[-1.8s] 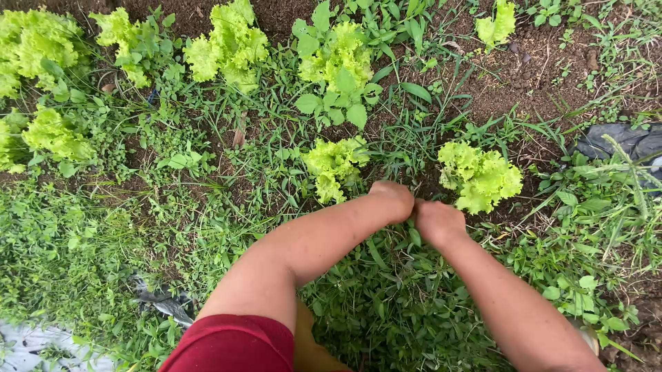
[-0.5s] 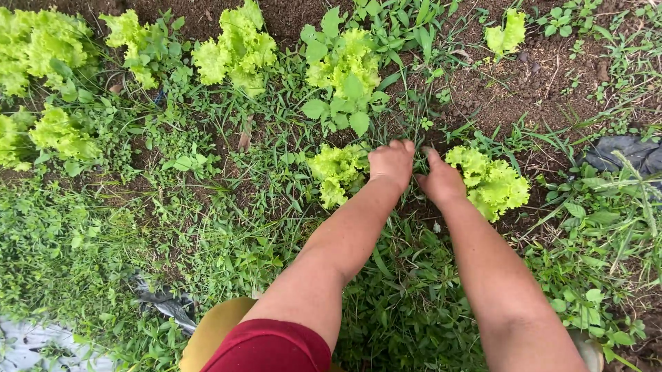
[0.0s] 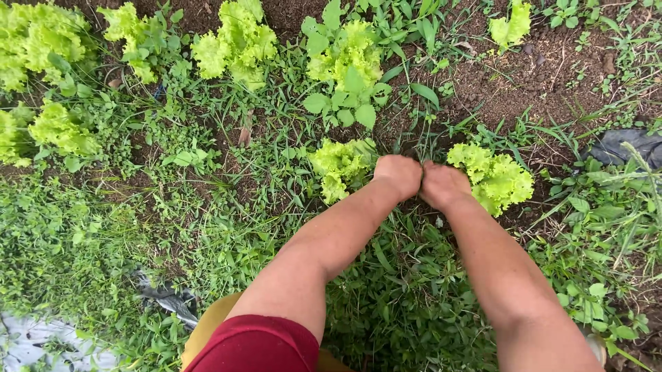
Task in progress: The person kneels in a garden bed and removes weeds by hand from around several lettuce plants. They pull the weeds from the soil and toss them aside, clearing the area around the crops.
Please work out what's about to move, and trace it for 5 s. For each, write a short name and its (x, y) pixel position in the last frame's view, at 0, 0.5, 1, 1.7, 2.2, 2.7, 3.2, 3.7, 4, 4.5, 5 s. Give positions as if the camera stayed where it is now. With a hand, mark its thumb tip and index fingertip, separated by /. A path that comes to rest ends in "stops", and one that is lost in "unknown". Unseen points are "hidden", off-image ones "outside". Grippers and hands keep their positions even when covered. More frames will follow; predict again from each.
tuft of narrow-leaved grass weeds: (419, 150) (429, 169) (418, 144) (395, 194) hidden hidden hidden hidden hidden hidden hidden
left hand: (412, 176)/(408, 182) (424, 179)/(421, 142) (405, 153)/(400, 154) (413, 232)/(406, 235) (402, 159)/(403, 151) (393, 156)/(387, 161) (393, 163)/(388, 162) (411, 148)/(405, 153) (409, 168)/(405, 163) (414, 169)/(402, 174) (405, 209)/(398, 203)
right hand: (429, 178)/(426, 173) (448, 166)/(451, 149) (426, 155)/(436, 161) (421, 146)/(435, 147) (425, 198)/(426, 205) (420, 188)/(430, 190) (418, 225)/(424, 227) (408, 169)/(416, 164) (439, 185)/(440, 181) (412, 180)/(433, 191) (394, 264)/(400, 271)

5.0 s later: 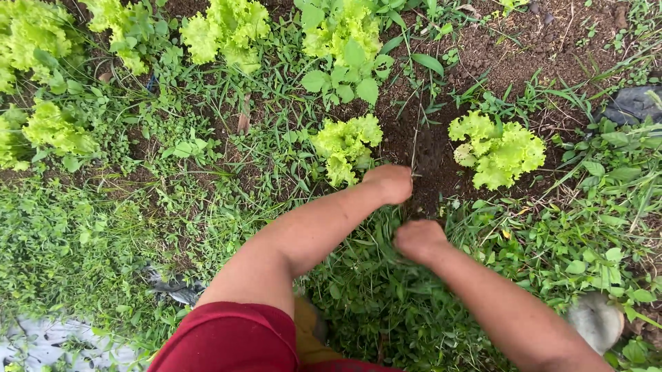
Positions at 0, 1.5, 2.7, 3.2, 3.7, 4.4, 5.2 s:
green grass weed with pointed blades: (503, 104) (503, 104) (503, 104) (503, 104) (516, 99) (508, 91) hidden
left hand: (411, 188)/(404, 184) (435, 127)/(428, 130) (495, 166)/(491, 158) (529, 143)/(504, 146) (455, 107)/(457, 93) (434, 118)/(436, 116) (485, 175)/(475, 160)
right hand: (402, 245)/(409, 252) (431, 229)/(426, 217) (518, 121)/(517, 90) (519, 117)/(520, 107) (512, 104)/(511, 100) (492, 102)/(487, 97) (489, 121)/(483, 120)

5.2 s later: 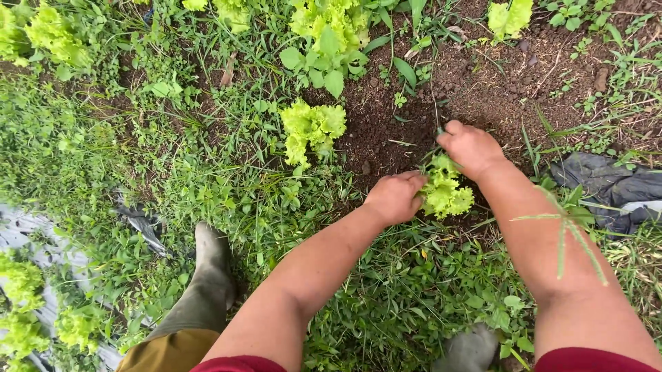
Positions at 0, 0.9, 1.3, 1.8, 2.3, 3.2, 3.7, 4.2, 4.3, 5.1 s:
left hand: (424, 198)/(424, 182) (442, 227)/(470, 196) (413, 177)/(457, 156) (428, 172)/(454, 156) (431, 172)/(451, 156) (440, 147)/(444, 125) (445, 251)/(456, 211) (443, 250)/(449, 217) (442, 250)/(448, 216) (456, 245)/(466, 222)
right hand: (450, 148)/(445, 146) (521, 165)/(519, 160) (502, 209)/(503, 208) (450, 198)/(452, 181) (415, 208)/(416, 202) (408, 275)/(385, 265) (473, 181)/(472, 157) (462, 145)/(469, 124) (459, 144)/(462, 142) (405, 168)/(402, 146)

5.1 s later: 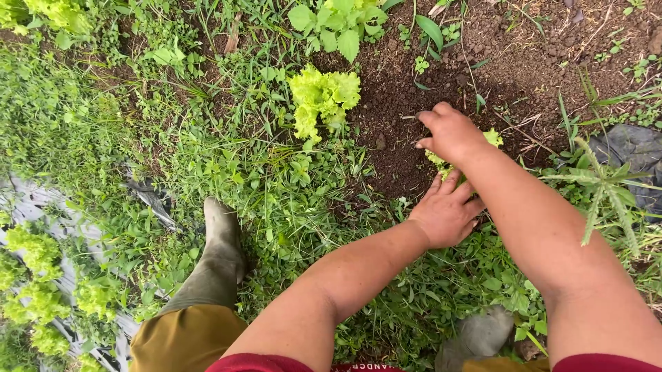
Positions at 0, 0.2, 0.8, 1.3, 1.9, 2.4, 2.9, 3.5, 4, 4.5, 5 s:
small bunch of thin weed stems: hidden hidden hidden hidden hidden (408, 128) (418, 132) (415, 131) (410, 129) (406, 171) hidden
left hand: (475, 224)/(486, 199) (464, 244)/(489, 223) (414, 248)/(441, 222) (386, 261)/(405, 238) (392, 158)/(397, 148) (400, 131)/(410, 120) (392, 136)/(403, 127) (384, 151)/(395, 135) (377, 154)/(387, 137) (392, 155)/(402, 143) (450, 140)/(475, 140)
right hand: (422, 141)/(420, 116) (420, 131)/(415, 127) (383, 145)/(377, 139) (370, 177)/(370, 182) (401, 173)/(395, 162) (397, 148)/(400, 141) (422, 152)/(431, 147) (421, 149)/(431, 143) (410, 143)/(421, 132) (406, 188)/(409, 180) (448, 197)/(460, 195)

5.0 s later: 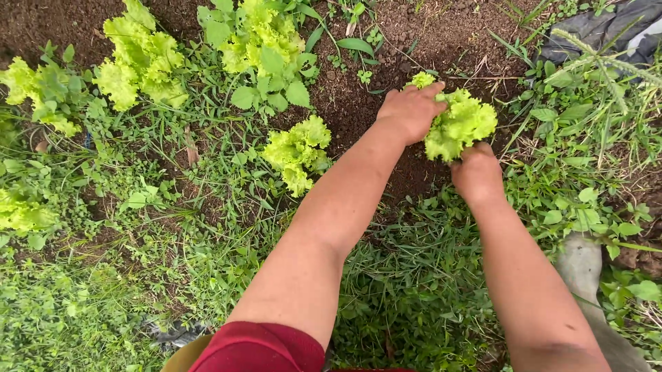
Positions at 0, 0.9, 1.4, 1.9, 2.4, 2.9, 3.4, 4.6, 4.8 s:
small leafy weed sprig: hidden hidden hidden hidden hidden hidden hidden (351, 187) (387, 160)
left hand: (428, 119)/(447, 106) (418, 124)/(440, 109) (419, 129)/(443, 113) (337, 128)/(349, 104) (341, 251)/(346, 226) (287, 193)/(305, 174) (282, 184)/(300, 167) (328, 196)/(326, 177) (334, 196)/(335, 187)
right hand: (454, 167)/(463, 160) (491, 132)/(492, 123) (482, 132)/(484, 129) (437, 156)/(451, 165) (344, 169)/(342, 160) (360, 183)/(356, 166) (361, 250)/(366, 252) (355, 193)/(355, 185) (386, 166)/(385, 167)

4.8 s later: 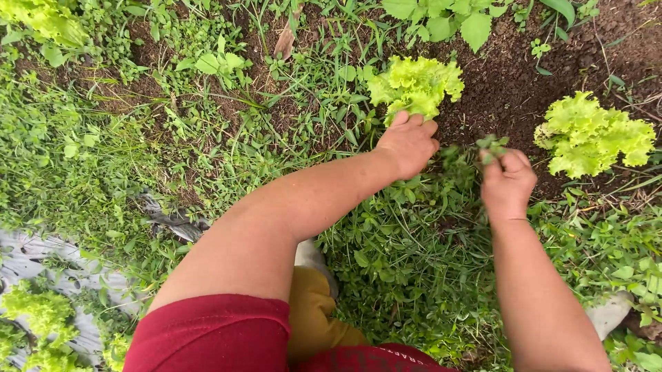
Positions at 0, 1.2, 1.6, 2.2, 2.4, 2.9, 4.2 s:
left hand: (424, 160)/(427, 152) (491, 174)/(450, 159) (474, 147)/(460, 159) (479, 150)/(462, 152) (483, 153)/(466, 155) (487, 137)/(471, 143) (447, 140)/(442, 143)
right hand: (486, 154)/(485, 154) (428, 236)/(416, 233) (447, 235)/(440, 220) (451, 174)/(451, 174) (446, 179)/(454, 181) (452, 163)/(456, 160) (465, 162)/(479, 156)

